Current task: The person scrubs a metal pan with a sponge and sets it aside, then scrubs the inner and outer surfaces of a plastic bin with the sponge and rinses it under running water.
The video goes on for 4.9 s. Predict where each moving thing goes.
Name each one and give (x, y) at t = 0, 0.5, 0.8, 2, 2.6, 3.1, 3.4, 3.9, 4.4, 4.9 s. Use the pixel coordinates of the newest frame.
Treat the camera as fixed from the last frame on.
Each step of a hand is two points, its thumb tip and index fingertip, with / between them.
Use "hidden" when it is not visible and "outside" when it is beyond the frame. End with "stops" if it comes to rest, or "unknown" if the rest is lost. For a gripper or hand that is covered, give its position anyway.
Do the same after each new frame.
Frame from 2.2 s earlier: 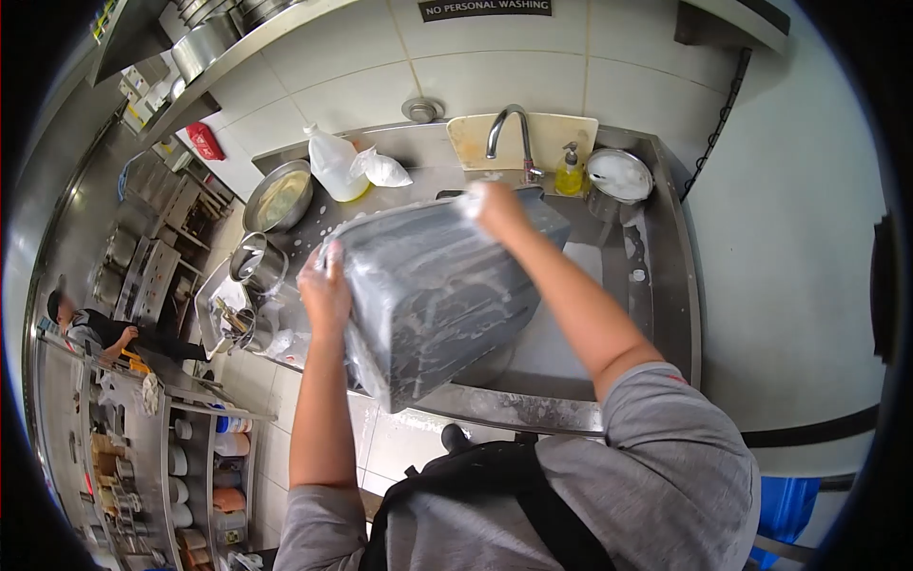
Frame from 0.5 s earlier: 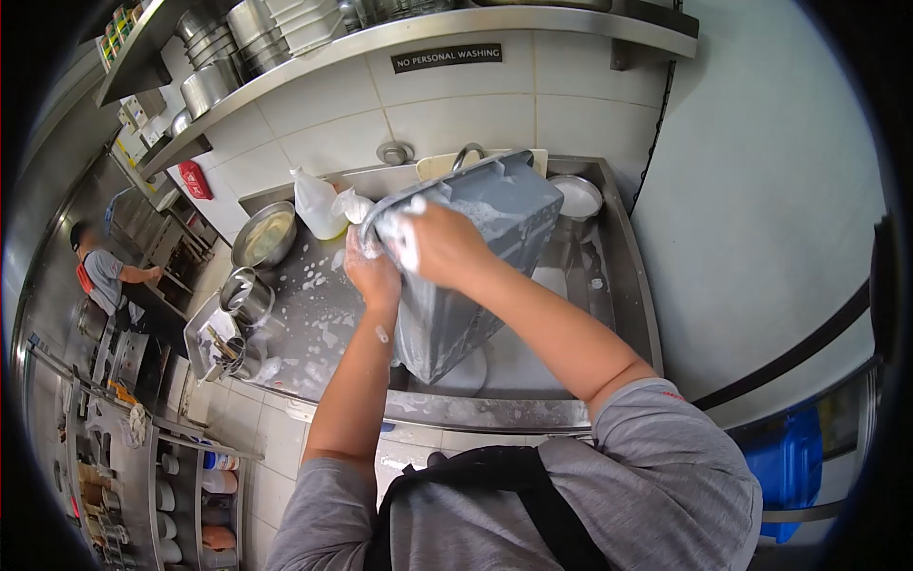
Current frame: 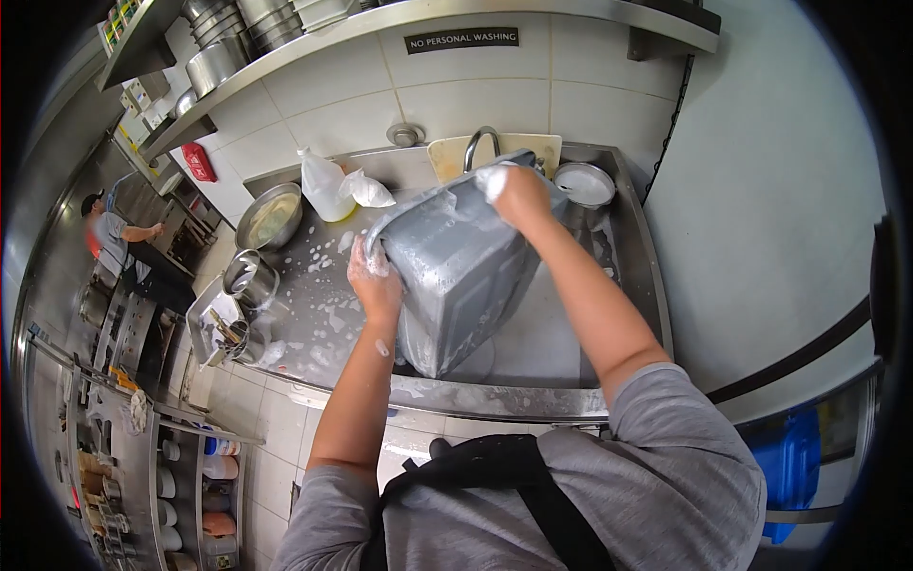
gray plastic bin: (459, 264) (442, 257) (403, 278) (401, 291) (382, 298) (380, 278) (407, 268) (379, 289) (372, 295) (371, 219)
soapy green sponge: (492, 183) (543, 160) (461, 160) (451, 212) (438, 219) (577, 184) (512, 168) (445, 200) (514, 196) (457, 83)
left hand: (374, 247)/(370, 236) (321, 290)/(312, 277) (315, 319)/(301, 297) (340, 267)/(329, 252) (256, 274)/(254, 271) (241, 296)/(234, 291) (293, 234)/(295, 241) (287, 225)/(288, 230) (254, 243)/(260, 247) (297, 198)/(300, 192)
right hand: (475, 193)/(475, 187) (526, 150)/(521, 147) (434, 164)/(450, 157) (433, 219)/(435, 209) (443, 222)/(435, 214) (581, 188)/(589, 185) (505, 160)/(505, 165) (418, 208)/(431, 210) (500, 200)/(500, 207) (425, 97)/(447, 78)

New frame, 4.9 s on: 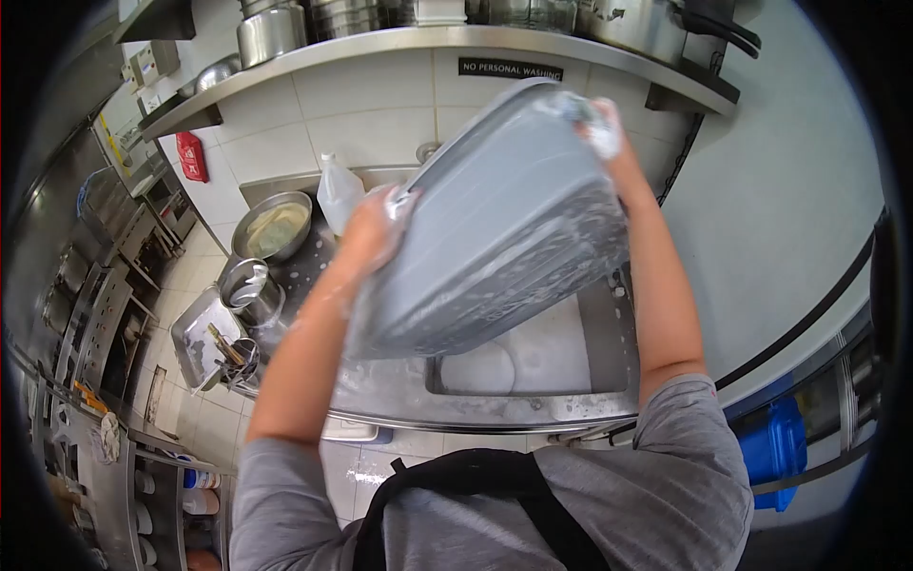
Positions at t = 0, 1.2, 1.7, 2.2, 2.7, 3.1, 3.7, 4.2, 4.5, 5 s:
gray plastic bin: (492, 228) (483, 261) (481, 262) (464, 234) (424, 310) (464, 306) (421, 289) (415, 335) (407, 353) (407, 330)
soapy green sponge: (592, 123) (531, 159) (596, 167) (598, 135) (424, 187) (344, 263) (426, 233) (540, 286) (501, 284) (408, 295)
left hand: (405, 195)/(392, 191) (432, 156)/(428, 161) (384, 170)/(379, 169) (336, 242)/(324, 217) (358, 312)/(346, 291) (320, 273)/(326, 274) (290, 265)/(302, 266) (298, 303)/(309, 296) (306, 338)/(304, 328) (353, 373)/(345, 352)
right hand: (566, 127)/(579, 115) (552, 161)/(549, 160) (593, 171)/(590, 169) (586, 135)/(596, 120) (413, 203)/(407, 181) (350, 275)/(354, 258) (448, 242)/(455, 235) (531, 270)/(520, 267) (493, 289)/(496, 278) (428, 330)/(419, 303)

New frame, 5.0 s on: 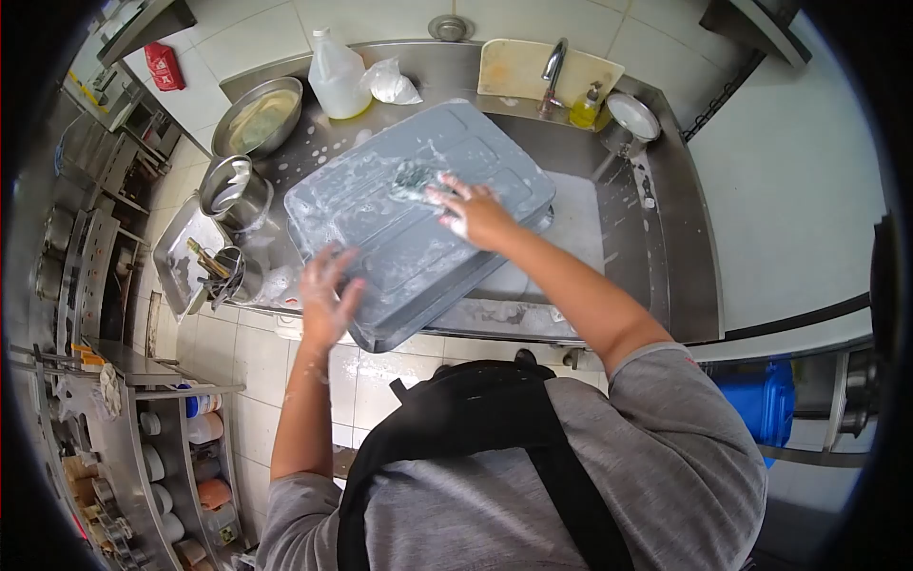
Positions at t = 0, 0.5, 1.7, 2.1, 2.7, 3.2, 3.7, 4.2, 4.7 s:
gray plastic bin: (414, 221) (392, 201) stops
soapy green sponge: (417, 181) (373, 176) stops
left hand: (351, 279)/(341, 254) (177, 308)/(184, 301) (358, 441)/(355, 435) (363, 440)/(360, 436) (373, 463)/(377, 454) (367, 475)/(367, 469) (339, 468)/(346, 461) (344, 423)/(351, 426) (311, 234)/(310, 216)
right hand: (442, 222)/(431, 191) (741, 137)/(738, 139) (551, 397)/(543, 391) (574, 417)/(565, 414) (509, 349)/(504, 342) (529, 353)/(520, 348) (625, 418)/(604, 413) (618, 389)/(615, 403) (408, 219)/(408, 185)

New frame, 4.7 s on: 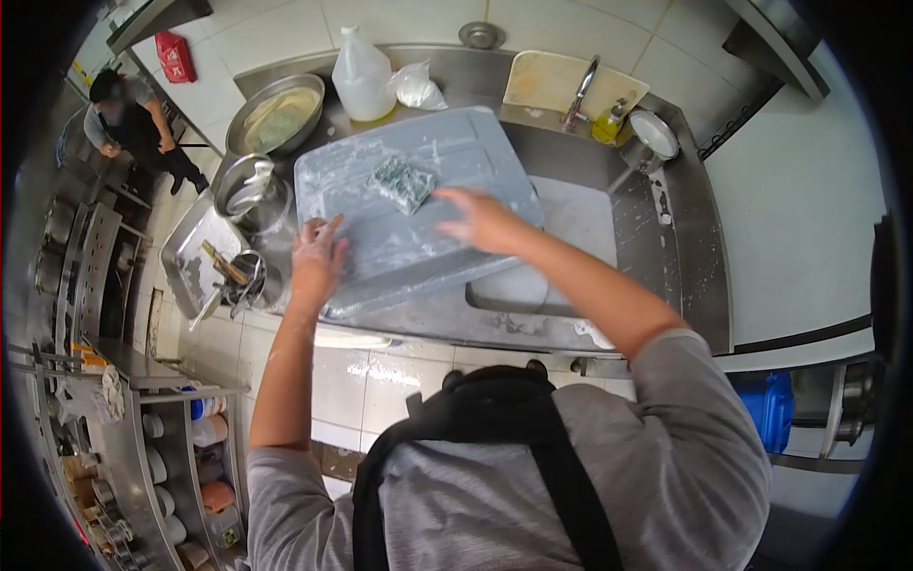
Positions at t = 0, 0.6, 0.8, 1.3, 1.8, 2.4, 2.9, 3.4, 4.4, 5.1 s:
gray plastic bin: (414, 207) (439, 206) (441, 203) (435, 205) (433, 208) (435, 202) (433, 203) (429, 207) (420, 203) (431, 199)
soapy green sponge: (404, 184) (653, 136) (651, 132) (580, 142) (444, 159) (372, 150) (436, 156) (501, 141) (493, 133) (364, 219)
left hand: (339, 243)/(338, 224) (397, 212)/(380, 178) (399, 215)/(381, 182) (396, 216)/(380, 188) (391, 222)/(380, 191) (399, 238)/(394, 200) (396, 226)/(375, 186) (387, 220)/(368, 187) (381, 244)/(395, 220) (350, 230)/(340, 204)
right hand: (444, 233)/(443, 198) (644, 133)/(653, 128) (647, 130)/(655, 131) (598, 141)/(592, 136) (419, 162)/(423, 141) (372, 149)/(375, 135) (440, 150)/(446, 130) (473, 156)/(480, 144) (465, 148)/(474, 140) (384, 223)/(381, 205)

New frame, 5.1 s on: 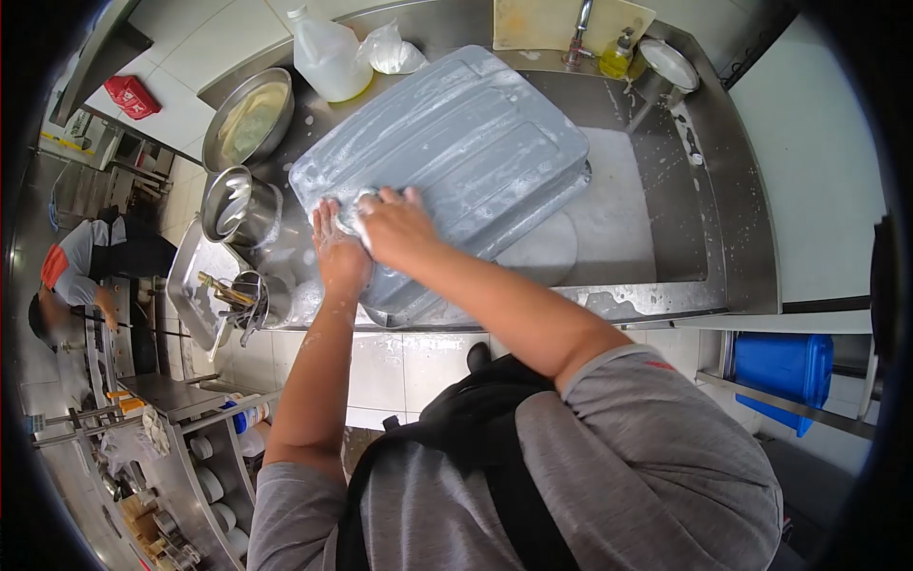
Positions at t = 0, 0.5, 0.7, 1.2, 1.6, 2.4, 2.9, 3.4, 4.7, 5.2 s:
gray plastic bin: (439, 171) (435, 174) (429, 180) (432, 183) (440, 180) (424, 160) (403, 166) (372, 191) (380, 205) (408, 200)
soapy green sponge: (367, 213) (398, 223) (554, 117) (557, 149) (503, 197) (476, 74) (456, 67) (293, 250) (363, 276) (384, 298)
left hand: (354, 227)/(336, 200) (347, 230)/(339, 200) (344, 228)/(335, 200) (345, 222)/(331, 199) (391, 238)/(401, 205) (437, 217)/(414, 182) (432, 215)/(406, 181) (429, 220)/(400, 196) (355, 197)/(362, 171) (369, 202)/(383, 178)
right hand: (389, 214)/(382, 193) (405, 221)/(400, 200) (522, 142)/(525, 130) (520, 175)/(527, 155) (498, 207)/(494, 183) (492, 91)/(484, 75) (458, 77)/(441, 70) (307, 261)/(292, 255) (368, 299)/(356, 292) (396, 313)/(385, 303)

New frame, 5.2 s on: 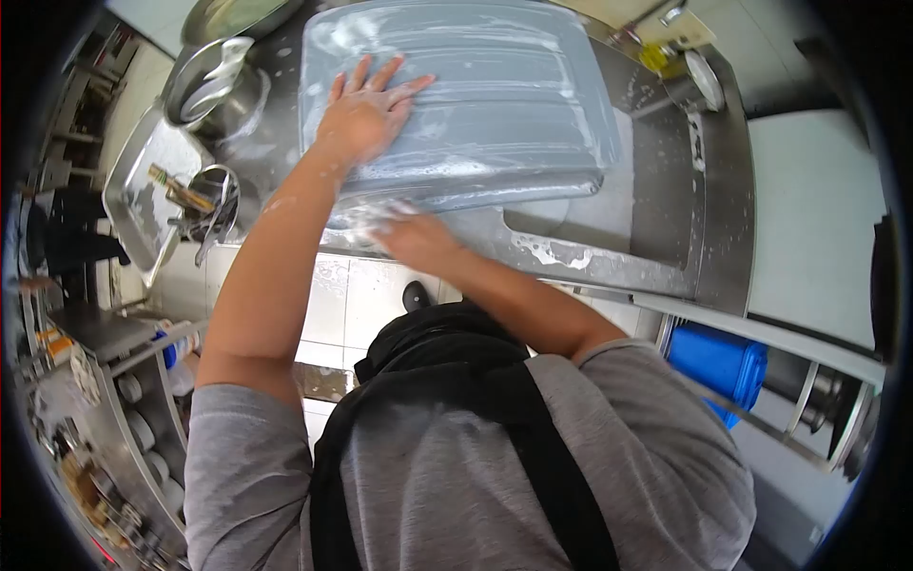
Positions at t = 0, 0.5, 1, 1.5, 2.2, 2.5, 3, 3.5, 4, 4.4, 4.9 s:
gray plastic bin: (454, 111) (475, 111) (488, 107) (496, 102) hidden hidden hidden (445, 98) (488, 103) (470, 107) (469, 93)
soapy green sponge: (382, 220) (372, 220) (606, 189) (570, 195) (570, 115) (572, 111) (569, 76) (541, 45) (589, 152) (582, 159) (500, 28)
left hand: (407, 101)/(429, 80) (414, 101)/(433, 80) (420, 110)/(428, 83) (484, 101)/(469, 59) unknown
right hand: (395, 239)/(382, 226) (383, 240)/(374, 227) (606, 202)/(600, 184) (569, 207)/(565, 189) (565, 135)/(562, 126) (569, 126)/(565, 119) (568, 84)/(566, 71) (533, 47)/(526, 40) (585, 147)/(579, 143) (580, 173)/(570, 157) (502, 49)/(492, 42)

